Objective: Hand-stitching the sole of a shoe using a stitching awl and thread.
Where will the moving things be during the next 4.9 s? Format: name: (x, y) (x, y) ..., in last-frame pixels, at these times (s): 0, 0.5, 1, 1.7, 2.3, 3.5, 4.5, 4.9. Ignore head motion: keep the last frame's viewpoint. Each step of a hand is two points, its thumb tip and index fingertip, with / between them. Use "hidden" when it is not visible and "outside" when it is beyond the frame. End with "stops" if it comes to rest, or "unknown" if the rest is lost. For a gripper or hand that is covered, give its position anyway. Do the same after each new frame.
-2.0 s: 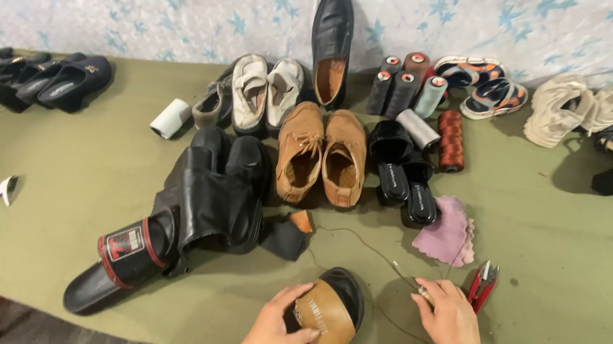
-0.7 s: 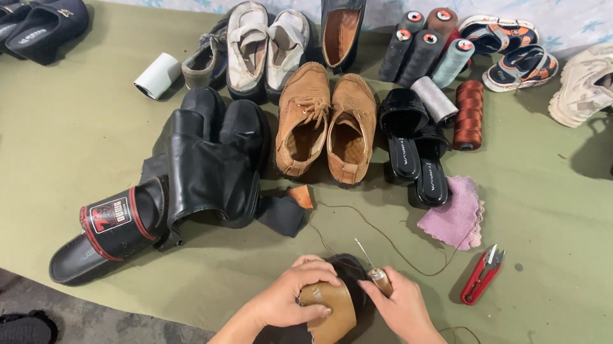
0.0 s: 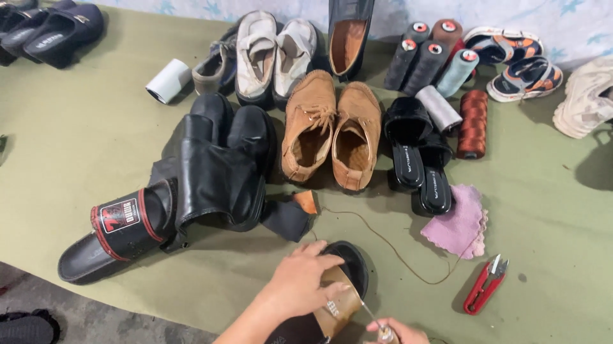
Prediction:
black slide sandal with tan strap: (330, 301) (327, 303) (326, 300) (326, 298) (321, 294) (320, 290) stops
wooden-handled stitching awl: (384, 332) (393, 299) (389, 308) (365, 285) (363, 285) (360, 282) (352, 270) (348, 268)
left hand: (346, 287)/(343, 260) (343, 268)/(335, 258) (343, 250)/(320, 253) (333, 252)/(329, 253) (328, 244)/(331, 247) stops
right hand: outside/(369, 328) (385, 314)/(386, 285) (382, 321)/(383, 296) (366, 298)/(364, 272) (365, 297)/(362, 271) (365, 294)/(361, 264) (358, 283)/(349, 260) (355, 281)/(346, 259)

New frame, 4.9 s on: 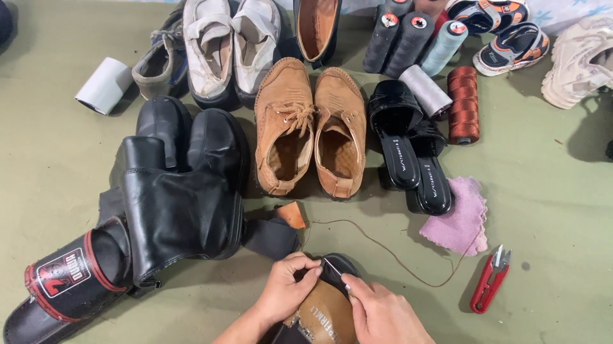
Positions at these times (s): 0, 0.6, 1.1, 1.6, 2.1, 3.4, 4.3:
black slide sandal with tan strap: (321, 315) (322, 315) (322, 329) outside outside stops
wooden-handled stitching awl: (349, 288) (349, 282) (360, 298) (366, 320) (369, 320) (372, 317) (369, 328)
left hand: (320, 267)/(324, 270) (320, 267)/(324, 271) (303, 276)/(307, 273) (325, 272)/(337, 286) (341, 268)/(337, 276) (335, 299)/(345, 300) (335, 300)/(321, 309)
right hand: (357, 302)/(345, 276) (358, 291)/(343, 274) (364, 309)/(353, 284) (369, 333)/(359, 303) (371, 333)/(361, 302) (373, 329)/(365, 303) (379, 337)/(360, 313)

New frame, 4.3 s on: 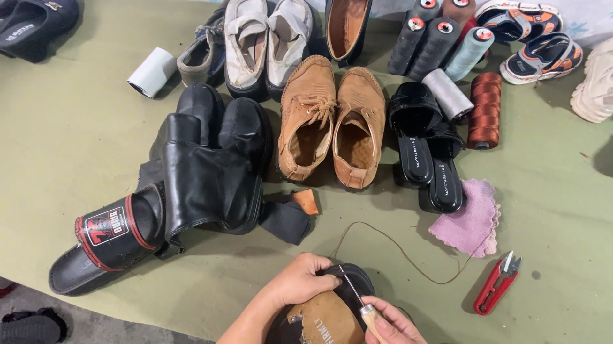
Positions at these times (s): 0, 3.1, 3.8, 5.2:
wooden-handled stitching awl: (369, 312) hidden (403, 319) (433, 301)
length of brown thread: (398, 247) (398, 245) (409, 277) (403, 295)
left hand: (338, 280)/(325, 286) (338, 277)/(324, 283) (342, 277)/(342, 268) (320, 264)/(322, 273)

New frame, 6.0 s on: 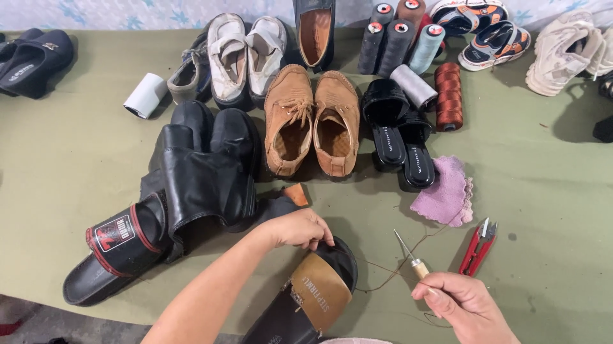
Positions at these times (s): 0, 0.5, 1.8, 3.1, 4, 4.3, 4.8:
length of brown thread: (396, 272) (396, 273) (396, 268) (365, 229) (359, 225) stops
left hand: (315, 236)/(331, 248) (329, 253)/(335, 254) (310, 216)/(310, 222) (322, 190)/(315, 195) (330, 232)/(299, 241) (340, 232)/(338, 239) (338, 213)/(339, 220)
right hand: (428, 290)/(415, 299) (438, 304)/(423, 308) (484, 296)/(480, 291) (356, 282)/(358, 254) (349, 293)/(349, 294) (348, 293)/(348, 297) (349, 274)/(349, 286)

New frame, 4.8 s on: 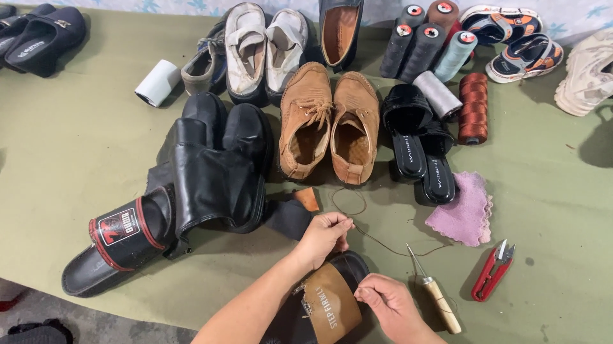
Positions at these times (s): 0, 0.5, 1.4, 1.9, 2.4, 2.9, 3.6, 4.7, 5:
wooden-handled stitching awl: (431, 287) (431, 287) (431, 287) (433, 288) (483, 293) (390, 294) (379, 289) stops
left hand: (351, 221)/(351, 228) (350, 220)/(347, 230) (332, 221)/(334, 216) (311, 239)/(311, 243) (330, 245)/(326, 244) (346, 254)/(343, 250) stops
right hand: (361, 289)/(359, 301) (361, 283)/(368, 299) (489, 330)/(478, 330) (434, 299)/(442, 283) (470, 304)/(478, 284) (393, 307)/(391, 274) (377, 303)/(378, 273) (377, 305)/(372, 274) (378, 303)/(371, 274)

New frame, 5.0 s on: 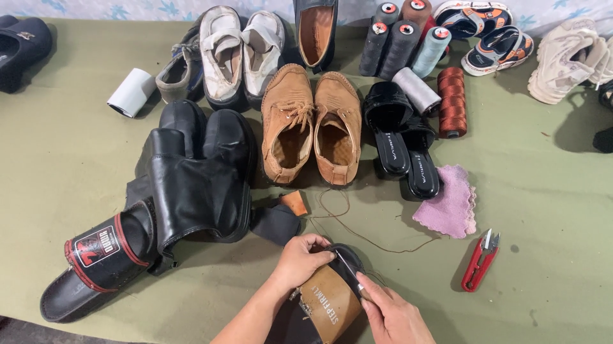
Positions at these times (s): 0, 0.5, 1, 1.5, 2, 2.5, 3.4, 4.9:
wooden-handled stitching awl: (364, 290) (363, 289) (361, 285) (354, 278) (351, 270) (357, 275) (367, 280) (363, 294)
left hand: (332, 255)/(330, 252) (332, 255)/(330, 253) (331, 252)/(331, 255) (328, 251)/(326, 255) (326, 250)/(326, 257) (326, 234)/(326, 240) (330, 231)/(327, 236) (334, 264)/(335, 267)
right hand: (368, 303)/(360, 273) (367, 302)/(360, 273) (367, 295)/(356, 270) (361, 286)/(348, 263) (355, 276)/(345, 260) (365, 286)/(350, 265) (369, 287)/(357, 269) (371, 296)/(357, 278)

